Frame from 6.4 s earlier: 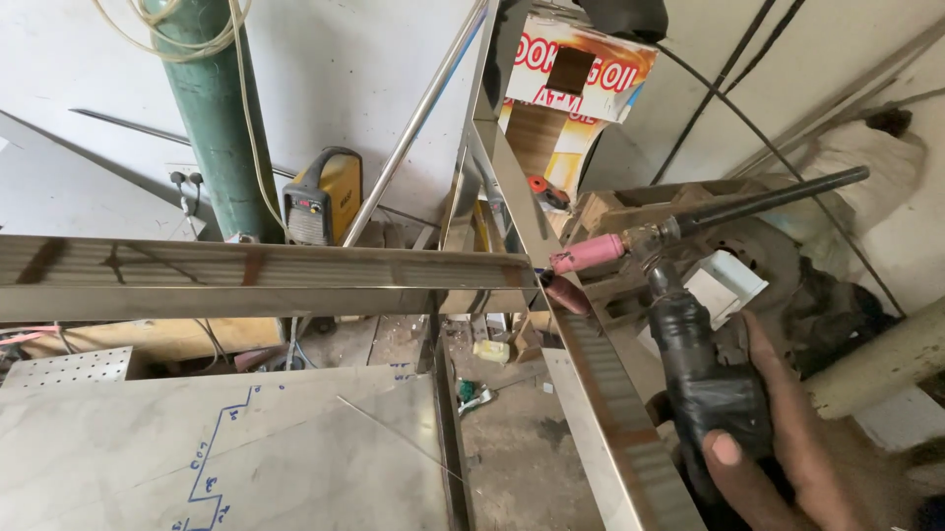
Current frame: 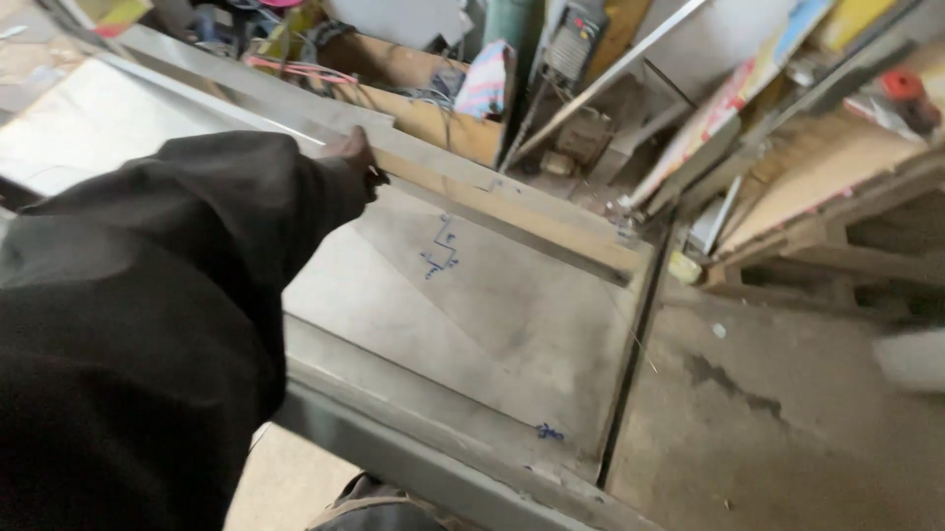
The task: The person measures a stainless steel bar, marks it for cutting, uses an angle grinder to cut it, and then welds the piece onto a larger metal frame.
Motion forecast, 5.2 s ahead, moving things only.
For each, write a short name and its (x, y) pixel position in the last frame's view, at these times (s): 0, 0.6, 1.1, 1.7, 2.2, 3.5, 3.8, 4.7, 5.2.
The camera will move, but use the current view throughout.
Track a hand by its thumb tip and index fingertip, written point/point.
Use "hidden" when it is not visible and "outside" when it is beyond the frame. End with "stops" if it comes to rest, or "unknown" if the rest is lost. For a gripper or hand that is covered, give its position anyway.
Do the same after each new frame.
TIG welding torch with pink nozzle: hidden hidden hidden outside outside (662, 46) (570, 91) (556, 89) (549, 88)
stainless steel square tube: (387, 171) (408, 253) (460, 288) (535, 338) (535, 338) hidden hidden hidden hidden
blue cable with brass connector: hidden hidden hidden hidden (568, 183) (568, 183) (568, 183) (555, 165) (566, 114)
left hand: (358, 133)/(370, 161) (407, 220)/(391, 227) (855, 248)/(833, 274) outside outside (682, 61)/(679, 65) (594, 102)/(591, 105) unknown

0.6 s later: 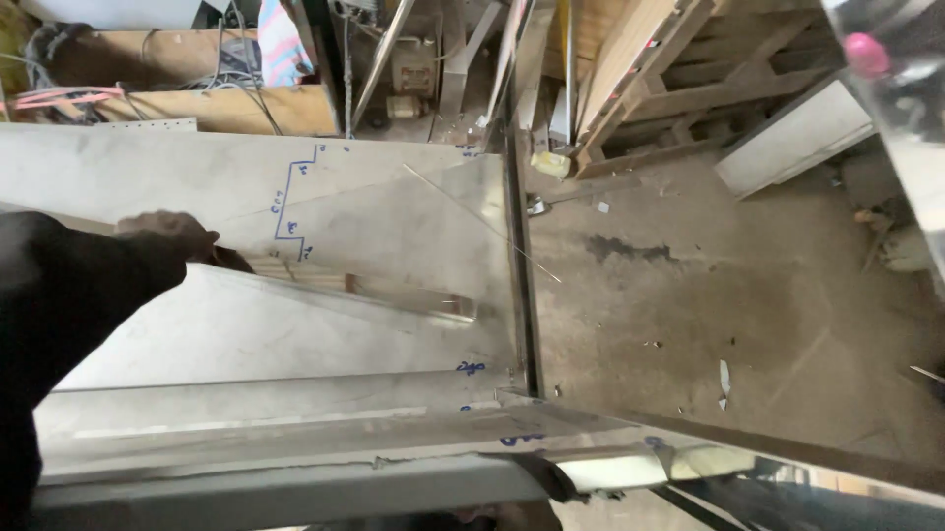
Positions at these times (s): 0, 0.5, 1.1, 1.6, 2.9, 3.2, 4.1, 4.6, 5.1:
TIG welding torch with pink nozzle: hidden hidden outside (917, 73) outside (360, 23) (347, 26) (340, 27) (346, 56)
stainless steel square tube: (244, 265) (314, 277) (408, 293) (408, 293) hidden hidden hidden hidden hidden
blue cable with brass connector: hidden hidden hidden (410, 123) (410, 123) (410, 123) (390, 110) (373, 50) (358, 17)
left hand: (222, 231)/(209, 246) (586, 85)/(583, 119) outside (938, 135)/(911, 127) outside (390, 28)/(388, 31) unknown

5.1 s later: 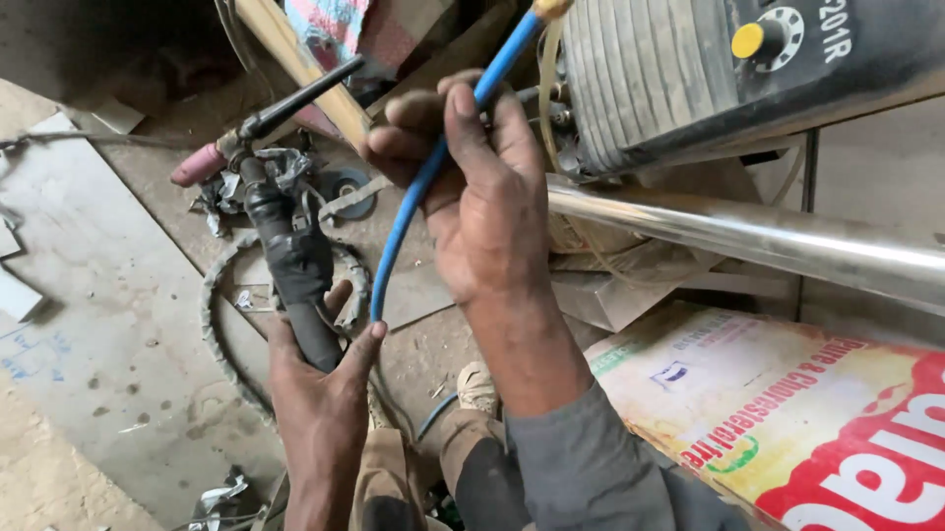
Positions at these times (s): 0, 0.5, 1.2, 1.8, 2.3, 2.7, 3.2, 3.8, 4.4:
TIG welding torch with pink nozzle: (291, 251) (220, 167) (310, 228) (290, 233) (283, 236) (312, 237) (316, 231) (327, 222) (356, 227)
blue cable with brass connector: (381, 288) (321, 194) (385, 251) (377, 234) (407, 307) (405, 288) (397, 252) (401, 236) (428, 272)
left hand: (378, 323)/(334, 291) (327, 238)/(277, 232) (355, 291)/(338, 268) (337, 284)/(323, 272) (330, 287)/(316, 274) (352, 296)/(334, 301) (356, 293)/(339, 288) (368, 281)/(349, 257) (399, 291)/(375, 272)
right hand: (455, 91)/(443, 83) outside (497, 172)/(482, 184) (503, 166)/(488, 178) (515, 182)/(515, 178) (531, 172)/(517, 158) (537, 176)/(511, 174) (536, 175)/(524, 165) (532, 172)/(539, 174)

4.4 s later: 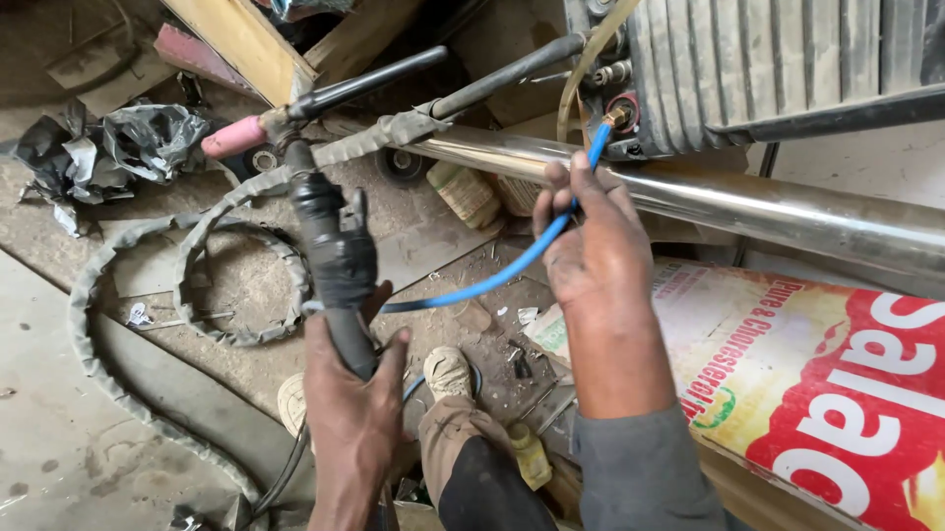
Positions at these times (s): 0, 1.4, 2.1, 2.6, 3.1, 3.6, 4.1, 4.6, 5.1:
TIG welding torch with pink nozzle: (334, 248) (397, 260) (320, 194) (44, 372) hidden hidden hidden hidden hidden
blue cable with brass connector: (443, 299) (498, 328) (422, 239) (554, 162) stops
left hand: (410, 333)/(367, 306) (482, 352)/(431, 347) (394, 272)/(349, 257) (260, 427)/(191, 421) unknown
right hand: (579, 162)/(582, 162) (609, 160)/(574, 151) (555, 139)/(555, 136) (463, 242)/(461, 236) unknown

